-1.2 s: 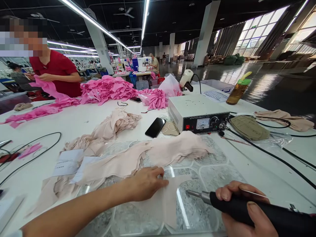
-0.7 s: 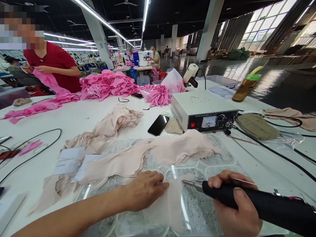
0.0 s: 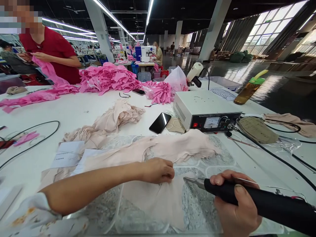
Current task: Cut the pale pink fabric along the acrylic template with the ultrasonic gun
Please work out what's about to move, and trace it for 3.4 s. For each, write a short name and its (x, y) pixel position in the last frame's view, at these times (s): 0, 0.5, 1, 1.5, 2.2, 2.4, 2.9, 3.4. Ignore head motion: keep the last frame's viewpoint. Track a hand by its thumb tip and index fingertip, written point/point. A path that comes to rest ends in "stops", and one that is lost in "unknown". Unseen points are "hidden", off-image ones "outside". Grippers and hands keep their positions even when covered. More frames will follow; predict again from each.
black ultrasonic gun: (254, 199) (252, 197) (232, 198) (221, 189) (223, 191) (245, 205) outside outside
left hand: (169, 182)/(169, 181) (168, 186)/(175, 185) (167, 189)/(176, 183) (167, 190)/(177, 182) (167, 189)/(177, 182) (169, 186)/(177, 178) (185, 198)/(190, 198) (191, 192)/(192, 194)
right hand: (235, 183)/(232, 179) (234, 181)/(233, 177) (227, 187)/(222, 181) (214, 181)/(211, 176) (211, 180)/(210, 178) (241, 195)/(234, 188) outside outside

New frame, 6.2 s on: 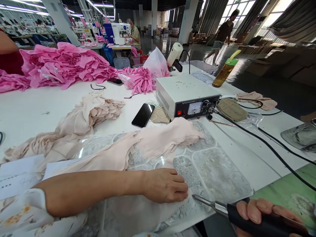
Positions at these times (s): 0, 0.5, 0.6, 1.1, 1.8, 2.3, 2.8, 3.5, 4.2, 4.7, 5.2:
black ultrasonic gun: hidden hidden hidden (271, 227) (279, 234) outside outside outside (272, 224) (267, 220) outside
left hand: (182, 196)/(181, 197) (181, 195)/(182, 194) (181, 195)/(183, 194) (182, 195)/(184, 193) (183, 196)/(185, 194) (186, 194)/(190, 193) (180, 193)/(189, 192) (180, 196)/(190, 192) (181, 198)/(187, 193) (182, 197)/(186, 193) (178, 196)/(183, 192)

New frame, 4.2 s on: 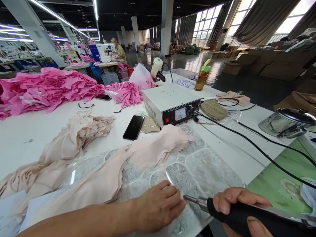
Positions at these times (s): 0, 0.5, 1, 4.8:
black ultrasonic gun: (254, 219) (249, 216) (266, 232) hidden
left hand: (179, 210)/(185, 203) (180, 209)/(184, 204) (175, 208)/(180, 203) (176, 221)/(186, 204)
right hand: (256, 214)/(245, 205) (237, 206)/(236, 205) (258, 222)/(249, 212) unknown

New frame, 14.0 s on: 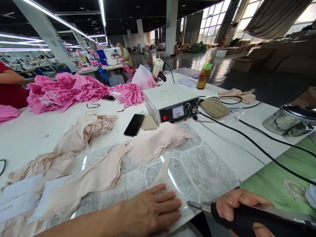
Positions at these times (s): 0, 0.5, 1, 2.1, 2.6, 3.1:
black ultrasonic gun: (257, 221) hidden hidden (232, 188) stops
left hand: (173, 230)/(179, 216) (164, 208)/(167, 203) (165, 194)/(169, 192) (172, 183)/(170, 186) (171, 187)/(170, 188) (172, 187)/(171, 189)

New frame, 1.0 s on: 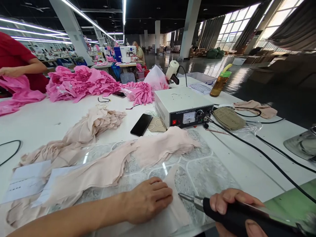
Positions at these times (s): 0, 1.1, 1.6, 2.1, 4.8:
left hand: (168, 203)/(172, 201) (175, 192)/(173, 195) (174, 196)/(173, 197) (175, 196)/(174, 199) (180, 187)/(180, 195)

